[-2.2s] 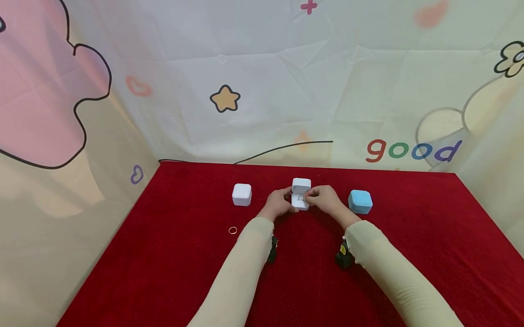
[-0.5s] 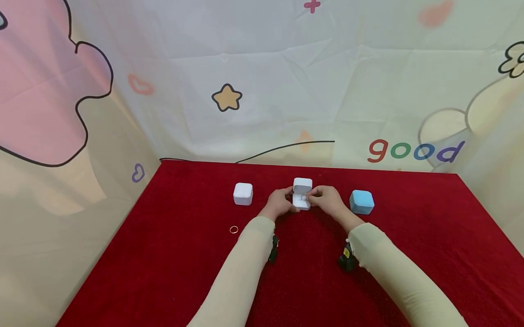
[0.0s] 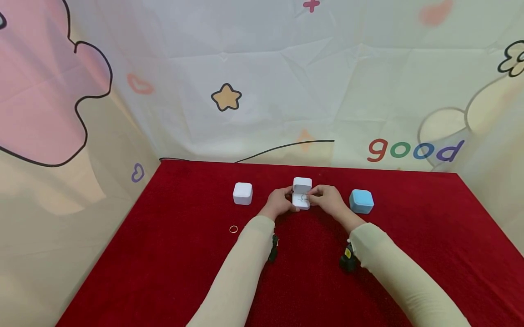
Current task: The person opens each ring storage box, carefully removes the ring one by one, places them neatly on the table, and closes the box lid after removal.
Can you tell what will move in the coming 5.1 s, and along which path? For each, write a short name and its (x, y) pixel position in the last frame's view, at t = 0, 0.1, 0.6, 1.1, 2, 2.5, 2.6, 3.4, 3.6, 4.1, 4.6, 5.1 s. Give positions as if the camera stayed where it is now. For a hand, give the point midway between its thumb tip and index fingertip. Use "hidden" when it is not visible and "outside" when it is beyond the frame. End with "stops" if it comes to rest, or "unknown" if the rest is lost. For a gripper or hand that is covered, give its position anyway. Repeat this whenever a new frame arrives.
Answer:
thin silver ring: (304, 197) (304, 197) (305, 198) (304, 200) (306, 204) (306, 209) (305, 210) (305, 215) (304, 217) (303, 219) (302, 223) (301, 226)
right hand: (307, 194) (307, 194) (307, 194) (307, 197) (307, 201) (307, 205) (307, 206) (306, 211) (305, 213) (304, 215) (303, 218) (303, 221)

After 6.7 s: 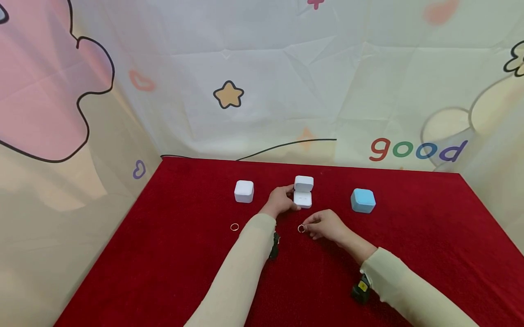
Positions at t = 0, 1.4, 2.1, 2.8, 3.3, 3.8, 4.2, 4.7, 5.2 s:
right hand: (303, 224) (303, 224) (303, 225) (303, 216) (307, 207) (311, 193) (314, 187) (315, 182) (313, 179)

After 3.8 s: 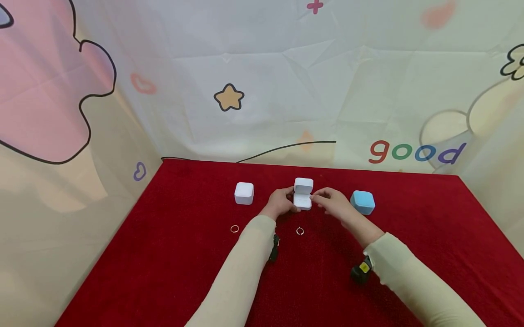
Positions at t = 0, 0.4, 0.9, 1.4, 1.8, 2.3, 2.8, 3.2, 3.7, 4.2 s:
right hand: (311, 195) (314, 189) (315, 183) (313, 181) (312, 180) (310, 178) (307, 181) stops

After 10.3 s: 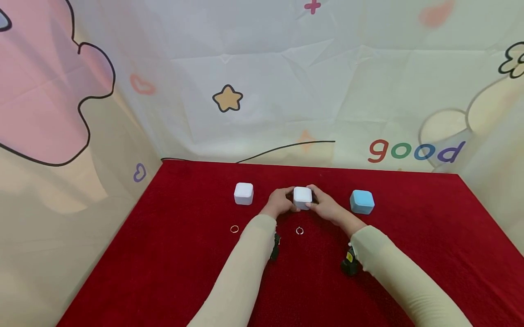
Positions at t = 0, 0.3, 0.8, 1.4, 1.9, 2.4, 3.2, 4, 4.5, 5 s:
left hand: (298, 195) (298, 195) (298, 195) (298, 194) (291, 190) (292, 186) (310, 190) (334, 199) (342, 201) (348, 201)
right hand: (305, 195) (305, 194) (305, 194) (307, 193) (313, 189) (323, 189) (340, 192) (357, 191) (364, 189) (370, 189)

